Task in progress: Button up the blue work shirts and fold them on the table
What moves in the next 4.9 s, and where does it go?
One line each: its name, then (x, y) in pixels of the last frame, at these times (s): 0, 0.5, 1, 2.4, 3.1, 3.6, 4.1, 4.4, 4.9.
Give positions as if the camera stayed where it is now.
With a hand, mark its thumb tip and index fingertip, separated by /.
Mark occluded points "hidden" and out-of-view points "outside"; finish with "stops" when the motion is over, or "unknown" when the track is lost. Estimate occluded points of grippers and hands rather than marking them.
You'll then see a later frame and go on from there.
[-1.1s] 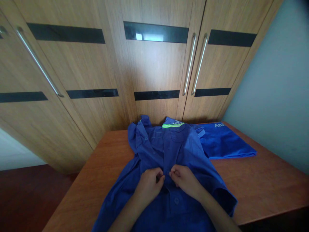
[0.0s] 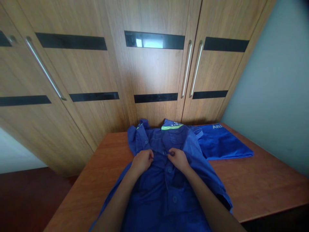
blue work shirt with reflective stripe: (163, 180) (168, 179) (165, 178) (157, 177) stops
left hand: (151, 160)/(153, 159) (166, 150)/(169, 148) (159, 158)/(164, 156) (154, 154)/(156, 153) (158, 154)/(157, 155) (156, 154)/(153, 155) (159, 157)/(155, 153) stops
right hand: (169, 155)/(168, 155) (172, 149)/(171, 149) (168, 159)/(164, 160) (157, 158)/(157, 155) (153, 168)/(154, 152) (160, 154)/(158, 153) (161, 153)/(159, 157) (160, 155)/(159, 154) (161, 156)/(159, 156)

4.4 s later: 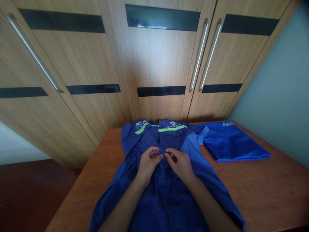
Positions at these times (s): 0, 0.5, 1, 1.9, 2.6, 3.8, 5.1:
left hand: (164, 156)/(161, 152) (165, 157)/(162, 151) (167, 157)/(164, 157) (166, 160)/(167, 157) (163, 149)/(160, 149) (162, 152)/(164, 151) (163, 151)/(163, 152)
right hand: (167, 154)/(165, 153) (168, 156)/(164, 155) (167, 155)/(165, 156) (175, 150)/(174, 152) (171, 151)/(172, 145) (168, 154)/(168, 144) (168, 154)/(165, 149)

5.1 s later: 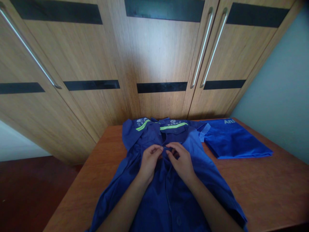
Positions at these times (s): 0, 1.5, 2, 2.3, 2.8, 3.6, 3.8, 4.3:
left hand: (164, 149)/(164, 149) (163, 159)/(165, 161) (162, 140)/(164, 139) (161, 142)/(162, 139) (162, 142)/(163, 140) (163, 135)/(163, 135) (164, 136)/(164, 136) (163, 138)/(165, 138)
right hand: (169, 151)/(166, 147) (170, 160)/(169, 160) (167, 141)/(168, 138) (168, 140)/(168, 144) (170, 135)/(170, 139) (168, 136)/(166, 135) (168, 137)/(166, 136) (166, 141)/(167, 139)

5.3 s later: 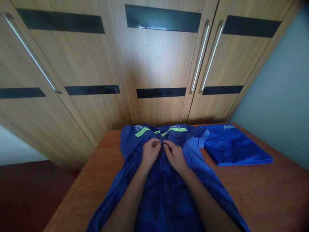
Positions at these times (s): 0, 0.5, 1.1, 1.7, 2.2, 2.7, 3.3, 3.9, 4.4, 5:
left hand: (161, 143)/(162, 144) (164, 144)/(165, 145) (165, 144)/(163, 143) (164, 152)/(168, 153) (162, 138)/(163, 137) (159, 139)/(159, 139) (161, 136)/(162, 137) (156, 135)/(156, 136) (157, 131)/(155, 133) (157, 140)/(158, 140)
right hand: (165, 146)/(161, 142) (167, 146)/(164, 146) (168, 143)/(166, 144) (169, 142)/(167, 141) (167, 148)/(163, 142) (168, 141)/(166, 141) (171, 136)/(170, 135) (166, 135)/(166, 133) (166, 135)/(162, 134) (166, 136)/(163, 136)

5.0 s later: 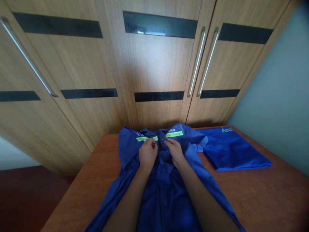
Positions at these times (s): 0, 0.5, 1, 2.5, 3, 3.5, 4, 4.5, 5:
left hand: (155, 145)/(157, 145) (157, 142)/(158, 142) (156, 143)/(159, 141) (160, 143)/(159, 143) (159, 143)/(158, 142) (160, 146)/(160, 142) (161, 143)/(160, 142) (160, 142)/(158, 144) (161, 144)/(160, 143)
right hand: (164, 141)/(161, 141) (161, 144)/(158, 142) (162, 147)/(159, 141) (162, 145)/(161, 144) (161, 145)/(160, 143) (163, 143)/(162, 144) (164, 143)/(162, 144) (163, 142)/(161, 144) (163, 140)/(164, 144)

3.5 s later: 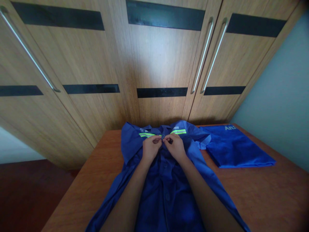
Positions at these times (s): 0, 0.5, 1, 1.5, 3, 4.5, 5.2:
blue work shirt with reflective stripe: (165, 184) (165, 184) (165, 185) (165, 184) (166, 193) (169, 165) (165, 162)
left hand: (162, 142)/(162, 138) (163, 139)/(162, 139) (162, 138)/(161, 140) (164, 140)/(162, 139) (91, 155)/(97, 152) (122, 100)/(118, 102) (128, 110)/(126, 110)
right hand: (166, 139)/(164, 141) (167, 139)/(165, 141) (165, 138)/(164, 140) (166, 136)/(166, 141) (187, 155)/(189, 150) (198, 101)/(201, 101) (190, 109)/(190, 108)

